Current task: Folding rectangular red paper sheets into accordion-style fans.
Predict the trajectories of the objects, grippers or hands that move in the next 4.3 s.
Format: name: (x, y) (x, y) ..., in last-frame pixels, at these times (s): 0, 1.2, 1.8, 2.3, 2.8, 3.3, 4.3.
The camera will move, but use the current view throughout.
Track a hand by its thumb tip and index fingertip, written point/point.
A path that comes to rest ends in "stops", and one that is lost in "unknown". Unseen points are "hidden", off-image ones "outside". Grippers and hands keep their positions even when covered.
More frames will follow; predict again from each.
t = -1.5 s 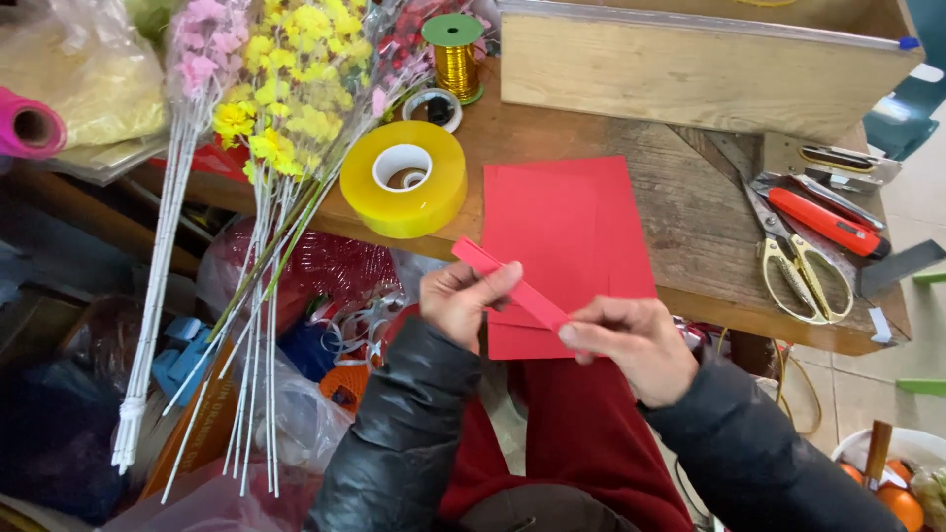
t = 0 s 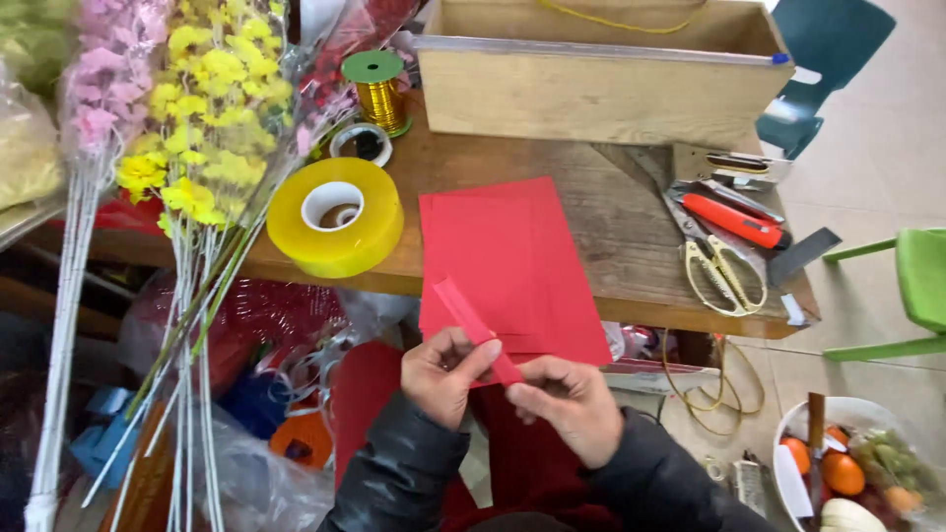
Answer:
red accordion-folded paper fan: (479, 334) (527, 371) (519, 370) (564, 345) (578, 343) (571, 351) (564, 374)
left hand: (496, 345)/(480, 359) (529, 372)/(518, 338) (522, 374)/(517, 350) (540, 371)/(538, 347) (554, 377)/(531, 338) (536, 373)/(522, 341) (528, 377)/(512, 345)
right hand: (513, 390)/(510, 379) (525, 372)/(524, 356) (498, 465)/(521, 308) (567, 405)/(560, 270) (563, 397)/(574, 280) (609, 416)/(587, 281) (612, 394)/(590, 340)

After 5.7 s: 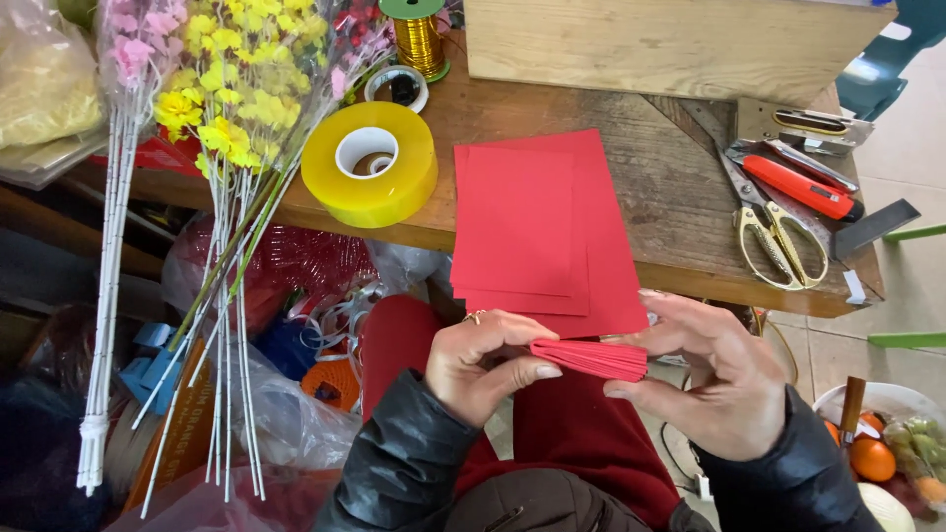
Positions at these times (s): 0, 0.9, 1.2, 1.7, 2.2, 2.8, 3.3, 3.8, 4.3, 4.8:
red accordion-folded paper fan: (591, 358) (553, 364) (570, 353) (583, 346) (562, 339) (643, 228) (672, 132) stops
left hand: (556, 373)/(553, 343) (564, 371)/(556, 367) (571, 366)/(561, 352) (551, 360)/(549, 348) (548, 359)/(544, 328) (529, 337)/(498, 285) (454, 308)/(435, 291) (459, 286)/(455, 277) (449, 287)/(458, 283) (485, 304)/(461, 274)
right hand: (611, 392)/(653, 294) (585, 393)/(586, 313) (588, 373)/(594, 302) (599, 365)/(606, 297) (590, 347)/(591, 306) (624, 248)/(641, 215) (555, 300)/(555, 273) (527, 301)/(531, 252) (570, 272)/(570, 262) (576, 292)/(570, 280)

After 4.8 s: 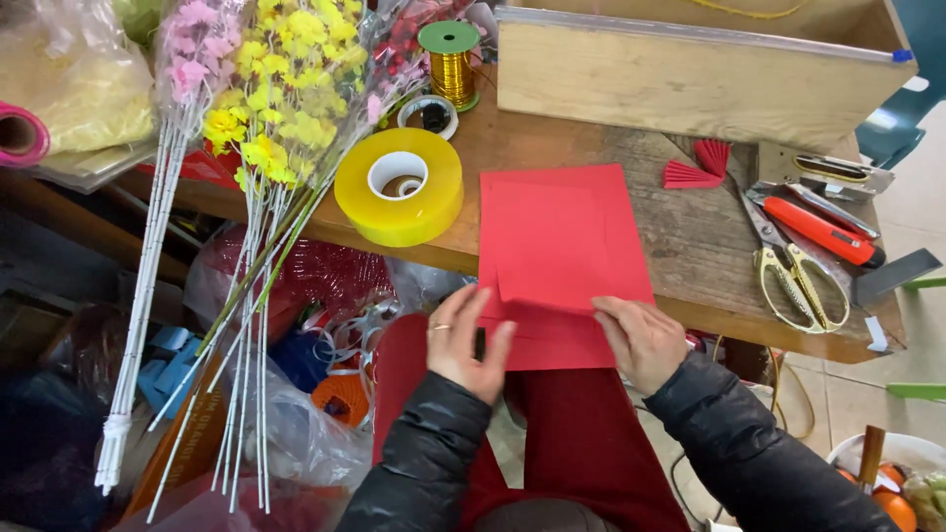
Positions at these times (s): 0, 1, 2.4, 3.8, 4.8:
small red paper sheet: (547, 248) (563, 224) (562, 231) (585, 248) (574, 240)
left hand: (510, 326)/(489, 295) (549, 280)/(548, 273) (515, 268)/(504, 249) (513, 302)/(495, 287) (560, 294)/(555, 293)
right hand: (600, 319)/(594, 307) (593, 275)/(588, 269) (611, 290)/(608, 282) (621, 309)/(619, 303) (618, 302)/(614, 295)

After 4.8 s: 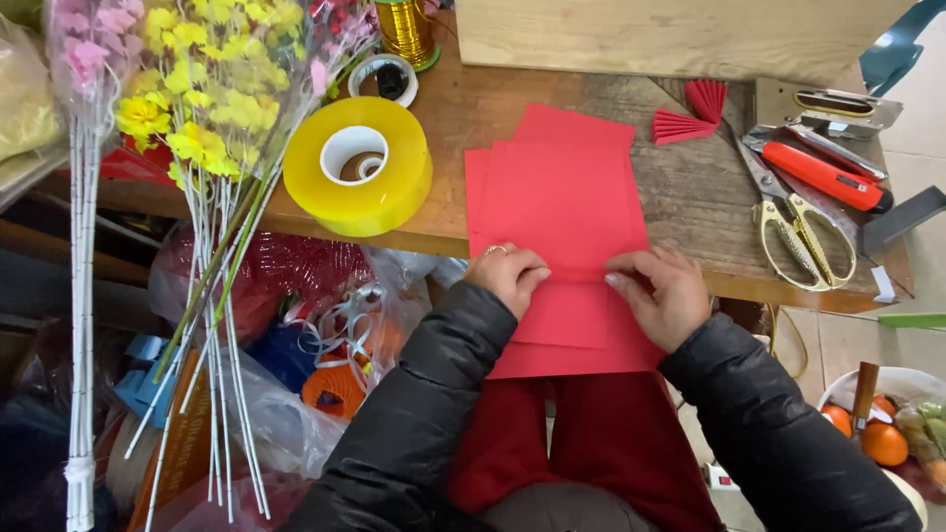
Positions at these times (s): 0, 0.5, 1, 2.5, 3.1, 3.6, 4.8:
small red paper sheet: (559, 208) (554, 187) (556, 177) (727, 57) (468, 162) (486, 158) (538, 179)
left hand: (548, 269)/(543, 268) (547, 233)/(542, 230) (550, 236)/(545, 232) (566, 337)/(546, 249) (577, 371)/(540, 279) (521, 336)/(507, 295) (536, 238)/(530, 236)
right hand: (611, 275)/(606, 268) (620, 244)/(613, 227) (625, 258)/(622, 222) (822, 125)/(823, 114) (539, 119)/(542, 126) (573, 122)/(574, 126) (584, 230)/(582, 229)

